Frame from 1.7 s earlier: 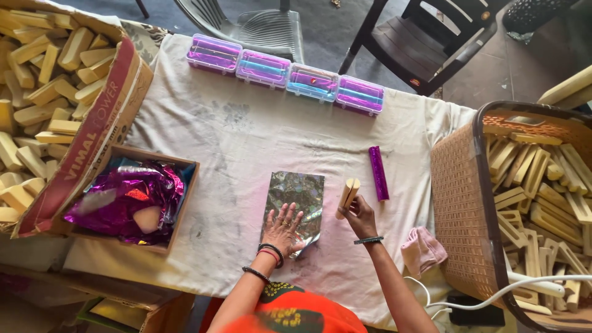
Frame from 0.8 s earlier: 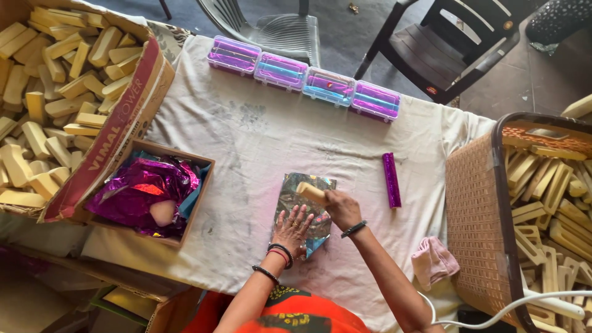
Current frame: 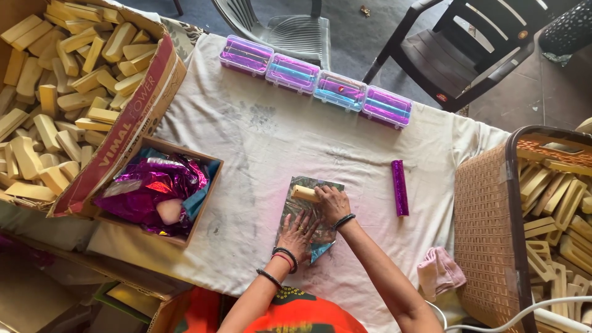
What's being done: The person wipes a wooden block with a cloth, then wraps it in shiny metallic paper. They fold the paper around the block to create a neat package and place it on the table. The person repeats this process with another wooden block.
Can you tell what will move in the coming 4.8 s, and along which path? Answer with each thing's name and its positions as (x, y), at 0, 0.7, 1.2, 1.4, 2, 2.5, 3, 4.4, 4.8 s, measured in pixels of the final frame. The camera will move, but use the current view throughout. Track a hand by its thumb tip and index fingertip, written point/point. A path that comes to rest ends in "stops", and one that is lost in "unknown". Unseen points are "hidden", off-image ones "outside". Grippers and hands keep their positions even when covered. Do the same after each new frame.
blue and silver metallic wrapping paper: (312, 216) (311, 217) (312, 218) (312, 212) (314, 221) (318, 202) (318, 199) (322, 205) (323, 205)
left hand: (312, 256)/(318, 218) (310, 258)/(320, 220) (309, 240)/(312, 226) (311, 227)/(308, 220) (308, 213)/(309, 207) (309, 203)/(310, 196) (308, 203)/(310, 196) (303, 201)/(306, 199) (305, 205)/(307, 201)
right hand: (321, 206)/(317, 189) (320, 202)/(315, 189) (317, 204)/(316, 190) (318, 205)/(315, 191) (316, 206)/(314, 194) (343, 191)/(345, 187) (337, 190)/(344, 179) (342, 210)/(340, 210) (348, 215)/(344, 209)

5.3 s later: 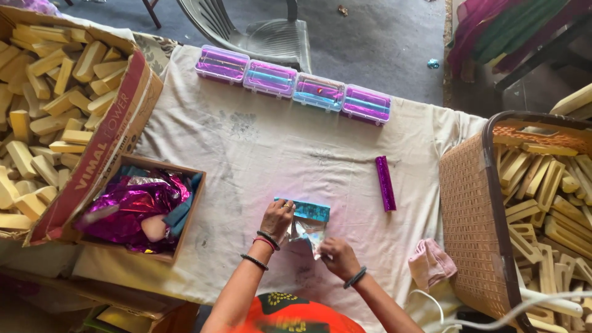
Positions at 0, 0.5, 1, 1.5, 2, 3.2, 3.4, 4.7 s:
blue and silver metallic wrapping paper: (307, 220) (304, 232) (305, 234) (303, 225) (303, 234) (294, 223) (294, 222) (296, 232)
left hand: (290, 211)/(292, 206) (289, 213)/(291, 206) (290, 215)/(292, 209) (292, 216)/(292, 215) (286, 230)/(290, 218) (295, 252)/(294, 236) (294, 248)/(290, 249) (313, 256)/(314, 254)
right hand: (321, 255)/(321, 254) (320, 213)/(322, 210) (319, 217)/(312, 205) (316, 223)/(318, 218) (314, 218)/(314, 202) (314, 216)/(315, 205) (312, 219)/(315, 208) (313, 219)/(316, 212)

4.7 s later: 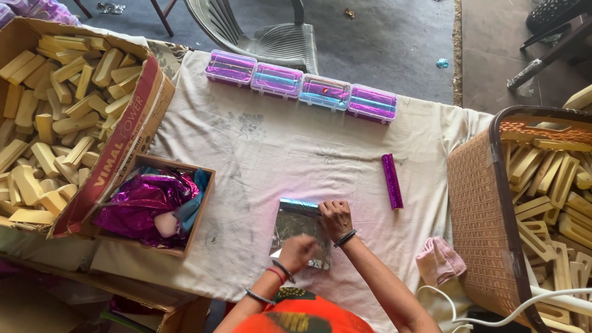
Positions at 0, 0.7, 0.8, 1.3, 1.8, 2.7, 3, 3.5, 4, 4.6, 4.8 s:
blue and silver metallic wrapping paper: (302, 228) (309, 224) (309, 224) (305, 225) (307, 225) (297, 228) (308, 214) (311, 210) (312, 210) (310, 211) (316, 208)
left hand: (319, 253)/(320, 251) (294, 210)/(298, 200) (293, 212)/(299, 200) (294, 223)/(288, 199) (299, 216)/(300, 207) (316, 253)/(316, 231) (331, 266)/(332, 242) (335, 267)/(336, 238) (332, 267)/(336, 239) (331, 261)/(334, 241) (313, 211)/(315, 208)
right hand: (318, 216)/(322, 209) (320, 219)/(319, 209) (318, 218)/(320, 208) (317, 222)/(319, 213) (318, 222)/(319, 215) (316, 227)/(315, 213) (327, 218)/(329, 205) (332, 214)/(335, 198) (333, 213)/(336, 197) (333, 217)/(333, 206) (333, 217)/(332, 207)

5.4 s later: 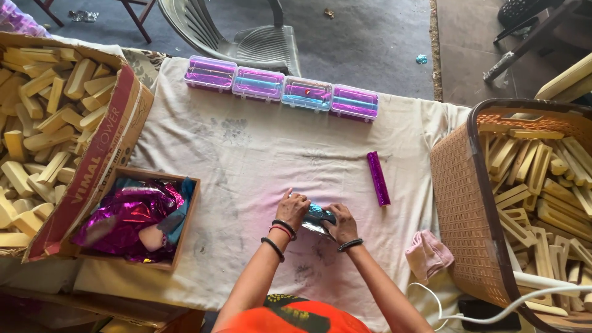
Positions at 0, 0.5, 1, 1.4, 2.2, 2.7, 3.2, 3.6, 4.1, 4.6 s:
blue and silver metallic wrapping paper: (315, 216) (314, 218) (310, 223) (306, 223) (309, 228) (310, 230) (311, 236) (310, 232) (301, 237) (297, 233)
left hand: (303, 206)/(306, 205) (301, 219)/(306, 208) (293, 214)/(299, 211) (292, 229)/(289, 209) (294, 229)/(294, 220) (298, 234)/(302, 214) (294, 240)/(299, 227) (279, 236)/(268, 219) (280, 220)/(309, 217) (305, 223)/(298, 223)
right hand: (322, 221)/(324, 207) (320, 223)/(320, 210) (317, 229)/(318, 217) (322, 230)/(321, 216) (322, 236)/(322, 223) (325, 240)/(323, 226) (324, 244)/(323, 228) (324, 247)/(326, 234) (317, 252)/(310, 253) (304, 257)/(309, 247)

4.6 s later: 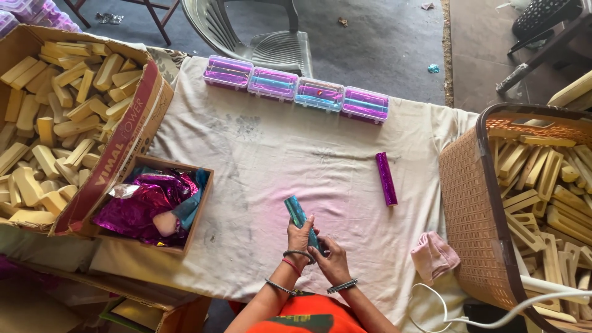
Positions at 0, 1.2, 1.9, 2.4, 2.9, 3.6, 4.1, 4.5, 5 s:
blue and silver metallic wrapping paper: (303, 225) (320, 221) (322, 223) (325, 235) (329, 222) (365, 190) (373, 170) (375, 167) (376, 165)
left hand: (312, 215)/(305, 216) (305, 213)/(315, 207) (322, 219)/(326, 219) (327, 227)/(332, 231) (330, 216)/(333, 217) (340, 220)/(343, 217) (321, 232)/(328, 233) stops
right hand: (310, 248)/(315, 239) (334, 243)/(325, 242) (332, 245)/(329, 240) (349, 208)/(345, 200) (332, 234)/(339, 220) (364, 199)/(373, 189) (371, 186)/(380, 175) (378, 185)/(376, 175) (381, 183)/(378, 177)

